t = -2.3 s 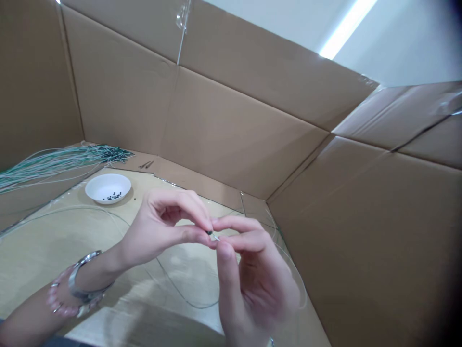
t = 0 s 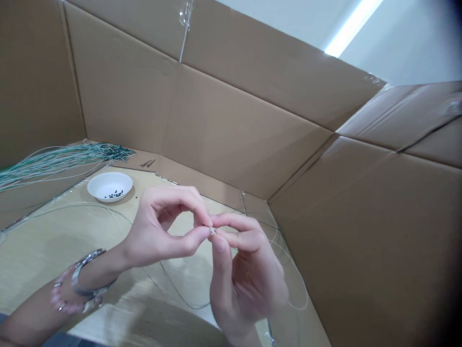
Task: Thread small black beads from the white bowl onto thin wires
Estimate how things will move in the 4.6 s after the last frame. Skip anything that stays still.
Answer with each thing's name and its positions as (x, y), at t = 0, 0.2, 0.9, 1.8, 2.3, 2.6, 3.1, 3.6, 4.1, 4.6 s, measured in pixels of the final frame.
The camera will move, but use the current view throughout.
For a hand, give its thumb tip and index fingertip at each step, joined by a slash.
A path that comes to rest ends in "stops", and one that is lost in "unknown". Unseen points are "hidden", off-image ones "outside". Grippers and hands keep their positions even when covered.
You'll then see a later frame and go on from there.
thin green and clear wire strands: (174, 286) (174, 286) (173, 287) (175, 284) (179, 278) (179, 277) (177, 279) (173, 280) (174, 285) (176, 283)
small black bead: hidden hidden hidden (216, 232) (217, 230) (210, 232) (217, 222) (213, 220) (215, 222) (217, 225)
left hand: (211, 228)/(211, 230) (210, 229)/(211, 232) (210, 228)/(209, 232) (218, 240)/(222, 228) (218, 233)/(221, 231) (214, 235)/(216, 235) (217, 223)/(218, 222) (211, 218)/(216, 218) (213, 221)/(216, 221) (216, 223)/(221, 223)
right hand: (213, 236)/(211, 243) (213, 236)/(211, 243) (215, 234)/(214, 238) (222, 237)/(221, 246) (222, 233)/(220, 240) (218, 231)/(216, 242) (216, 227)/(214, 235) (221, 227)/(221, 227) (220, 227)/(218, 231) (221, 229)/(220, 232)

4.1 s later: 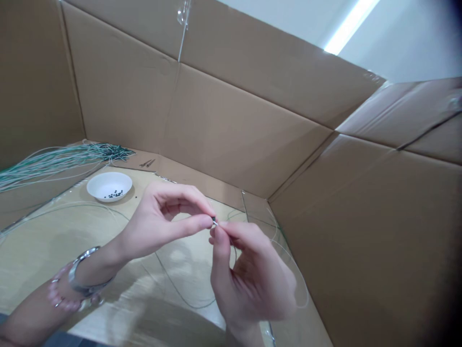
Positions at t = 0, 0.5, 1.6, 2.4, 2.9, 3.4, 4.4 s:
thin green and clear wire strands: (173, 283) (174, 281) (172, 278) (175, 272) stops
small black bead: (214, 220) (215, 223) (213, 220) (221, 254) (219, 267) (221, 267) (215, 287)
left hand: (212, 219)/(215, 219) (215, 221)/(220, 221) (195, 196)/(194, 204) (206, 187)/(203, 192) (204, 190)/(202, 194) (201, 189)/(199, 191) (145, 195)/(138, 193)
right hand: (219, 225)/(216, 229) (220, 227)/(219, 230) (214, 227)/(213, 228) (211, 189)/(211, 196) (206, 191)/(204, 197) (213, 192)/(210, 199) (246, 197)/(240, 203)

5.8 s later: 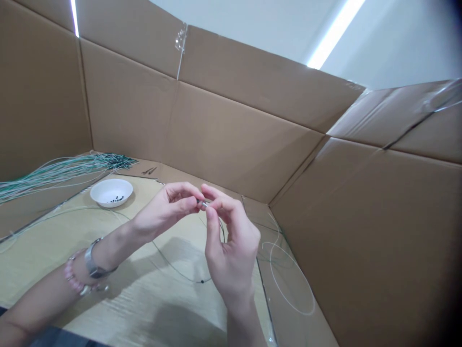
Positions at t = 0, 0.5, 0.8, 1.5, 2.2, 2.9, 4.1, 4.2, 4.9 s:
thin green and clear wire strands: (173, 267) (174, 266) (174, 266) (173, 266) (171, 266) (168, 274) (166, 277) (167, 275) (167, 266)
small black bead: (202, 281) (201, 281) (200, 280) (199, 281) (197, 279) (192, 294) (188, 303) (193, 295) (201, 274)
small black bead: (199, 203) (200, 207) (201, 206) (200, 207) (203, 209) (206, 212) (205, 212) (205, 209) hidden
left hand: (201, 199)/(202, 199) (203, 205)/(201, 204) (203, 205)/(203, 204) (203, 204)/(202, 205) (205, 206)/(204, 207) (208, 209)/(208, 211) (204, 210)/(205, 211) (204, 208)/(204, 211) (193, 187)/(192, 192)
right hand: (210, 207)/(205, 209) (208, 215)/(204, 217) (209, 213)/(205, 215) (209, 214)/(203, 214) (213, 213)/(207, 210) (216, 216)/(209, 219) (212, 217)/(205, 221) (210, 214)/(204, 217) (208, 226)/(207, 210)

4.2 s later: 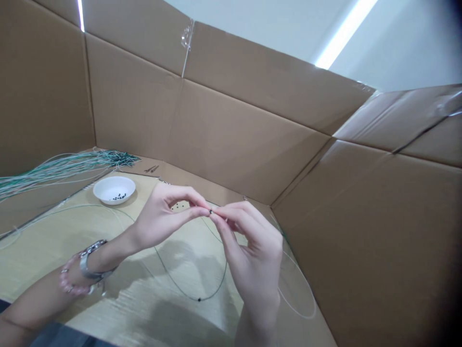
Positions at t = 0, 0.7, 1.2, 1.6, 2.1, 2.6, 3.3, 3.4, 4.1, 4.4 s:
thin green and clear wire strands: (172, 279) (172, 268) (175, 261) (176, 259) (178, 258) (176, 280) (178, 282) stops
small black bead: (199, 300) (206, 278) (209, 272) (211, 271) (210, 272) (204, 299) stops
small black bead: hidden hidden hidden hidden (202, 188) (210, 210) (211, 213) stops
left hand: (209, 210)/(209, 213) (198, 188)/(197, 193) (190, 197)/(187, 197) (178, 211)/(176, 208) (203, 189)/(203, 187) (213, 211)/(214, 207) (215, 213)/(213, 209) (215, 214)/(213, 209) (217, 217)/(213, 212) (217, 219)/(213, 212)
right hand: (216, 216)/(210, 220) (211, 228)/(211, 211) (218, 188)/(217, 197) (221, 190)/(219, 193) (219, 200)/(216, 203) (214, 221)/(217, 224) (216, 225)/(218, 228) stops

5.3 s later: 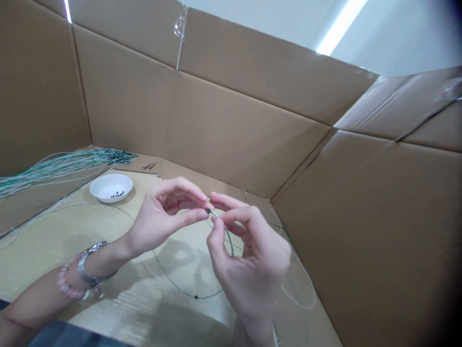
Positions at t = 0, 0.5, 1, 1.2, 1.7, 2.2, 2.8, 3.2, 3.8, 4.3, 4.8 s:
small black bead: (196, 297) (196, 297) (198, 289) (200, 286) (199, 283) (208, 299) (208, 297) (206, 301) (207, 303) (208, 304) (205, 309)
right hand: (217, 220)/(216, 228) (216, 219)/(214, 225) (217, 217)/(211, 221) (214, 216)/(210, 219) (217, 213)/(211, 212) (222, 212)/(216, 222) (222, 214)/(216, 224) (222, 213)/(214, 223) (227, 215)/(220, 230) (228, 215)/(219, 230) (220, 212)/(211, 216)

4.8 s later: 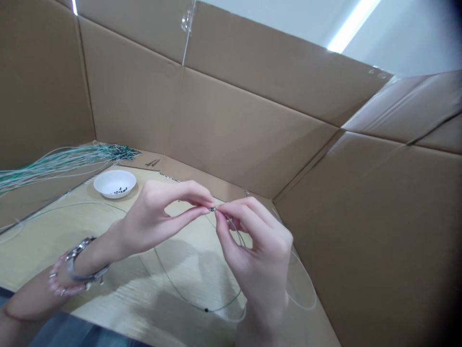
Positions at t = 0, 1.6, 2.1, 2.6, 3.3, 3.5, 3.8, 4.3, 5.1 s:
thin green and clear wire strands: (173, 285) (172, 260) (172, 261) (172, 262) (175, 270) (174, 273) (173, 274) (172, 274) (175, 276)
small black bead: (206, 310) (205, 275) (204, 277) (204, 277) (201, 287) (198, 293) stops
small black bead: (213, 209) (227, 254) (226, 257) (216, 271) (215, 286) (212, 292) (211, 295) stops
small black bead: hidden hidden hidden hidden (209, 204) (209, 207) (210, 209) (210, 212) (209, 223)
left hand: (205, 209)/(212, 206) (177, 198)/(175, 196) unknown
right hand: (223, 212)/(214, 216) (215, 187)/(213, 196) (209, 191)/(208, 199) (211, 194)/(209, 202) (215, 213)/(214, 215) (214, 215)/(212, 219) (213, 218)/(212, 223) (213, 219)/(213, 223) (213, 229)/(212, 235)

